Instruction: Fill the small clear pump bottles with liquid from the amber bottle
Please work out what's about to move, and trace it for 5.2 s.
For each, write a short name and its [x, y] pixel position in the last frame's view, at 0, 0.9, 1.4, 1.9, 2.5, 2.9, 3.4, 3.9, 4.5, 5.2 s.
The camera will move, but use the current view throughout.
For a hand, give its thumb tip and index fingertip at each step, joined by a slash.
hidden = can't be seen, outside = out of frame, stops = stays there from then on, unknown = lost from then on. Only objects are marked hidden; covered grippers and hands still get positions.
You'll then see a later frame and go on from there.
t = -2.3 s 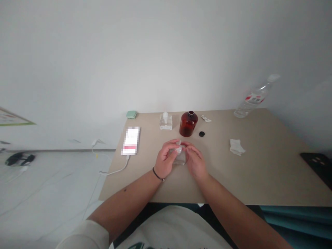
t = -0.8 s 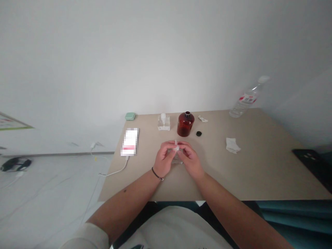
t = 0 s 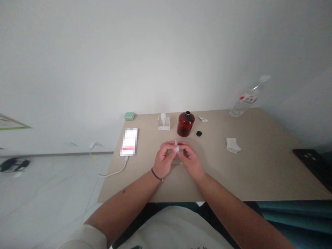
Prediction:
left hand: [175, 151]/[176, 148] [175, 151]/[177, 148] [175, 152]/[177, 148] [175, 152]/[177, 149] [175, 152]/[177, 149] [176, 152]/[177, 149] [175, 152]/[177, 150] [175, 152]/[177, 150] [175, 152]/[177, 150] [181, 165]/[171, 142]
right hand: [176, 152]/[176, 149] [177, 152]/[177, 148] [177, 152]/[175, 148] [176, 153]/[177, 149] [177, 152]/[175, 149] [177, 152]/[175, 148] [176, 152]/[176, 149] [175, 153]/[175, 150] [174, 153]/[174, 150] [191, 153]/[188, 142]

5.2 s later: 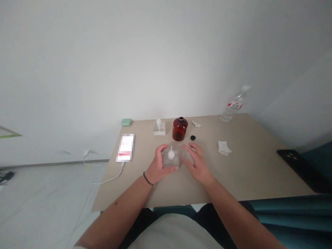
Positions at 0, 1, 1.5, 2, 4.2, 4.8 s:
clear square pump bottle: [171, 158] [171, 158] [173, 159] [172, 159] [164, 154] [169, 152]
white paper tissue: [224, 148] [178, 158] [179, 158] [178, 160] [174, 155] [181, 155]
left hand: [176, 168]/[166, 146] [174, 167]/[170, 146] [175, 170]/[172, 152] [171, 166]/[168, 152] [168, 163]/[160, 147] [162, 152]/[161, 142]
right hand: [185, 156]/[183, 146] [176, 165]/[174, 151] [177, 167]/[173, 155] [176, 170]/[173, 153] [180, 159]/[172, 148] [181, 159]/[177, 149]

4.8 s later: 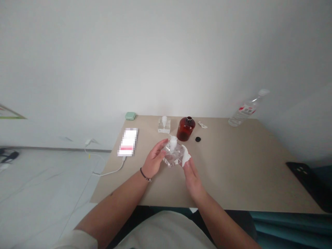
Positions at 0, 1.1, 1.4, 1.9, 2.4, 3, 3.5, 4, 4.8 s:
white paper tissue: [186, 156] [184, 156] [183, 156] [178, 159] [183, 157] [179, 158] [177, 161] [174, 166] [211, 161]
left hand: [166, 152]/[166, 141] [171, 163]/[166, 139] [173, 161]/[167, 142] [173, 160]/[164, 142] [164, 151]/[163, 138] [173, 161]/[161, 142] [171, 160]/[161, 142] [172, 160]/[161, 140] [176, 162]/[165, 142]

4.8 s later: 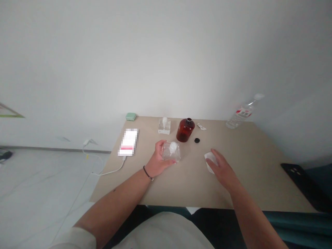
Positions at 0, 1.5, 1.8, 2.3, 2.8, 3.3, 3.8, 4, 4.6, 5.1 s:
clear square pump bottle: [172, 151] hidden hidden [176, 126] stops
amber bottle: [185, 130] [185, 130] [185, 130] [185, 130] [185, 130] [185, 130] [185, 130] [185, 130] [189, 133] [180, 152]
left hand: [176, 161]/[165, 142] [173, 150]/[172, 143] [173, 149]/[173, 143] [173, 148]/[174, 143] [173, 148]/[173, 144] [173, 148]/[173, 144] [173, 148]/[173, 144] [172, 148]/[173, 144] [176, 153]/[171, 142] [176, 165]/[173, 147]

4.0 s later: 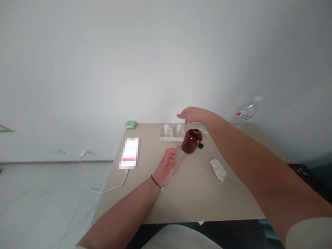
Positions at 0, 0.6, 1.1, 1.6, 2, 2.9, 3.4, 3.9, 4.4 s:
amber bottle: [191, 141] [195, 142] [188, 165] [190, 169] [196, 184] [190, 184] [193, 174] [189, 162] [185, 160]
white paper tissue: [218, 169] [218, 169] [218, 169] [218, 168] [219, 174] [210, 163] [213, 169] [216, 161] [214, 155]
left hand: [178, 158]/[177, 152] [181, 163]/[175, 151] [184, 178]/[178, 156] [182, 177]/[180, 158] [183, 190]/[192, 170] [177, 177]/[190, 177] [189, 184]/[187, 163] [188, 175]/[179, 154] [182, 167]/[177, 153]
right hand: [178, 117]/[183, 120] [191, 144]/[199, 123] [214, 157]/[209, 142] [216, 164]/[212, 165] [211, 165]/[208, 169] [212, 164]/[206, 165] [213, 163]/[211, 166] [218, 158]/[215, 161] [213, 155]/[209, 147]

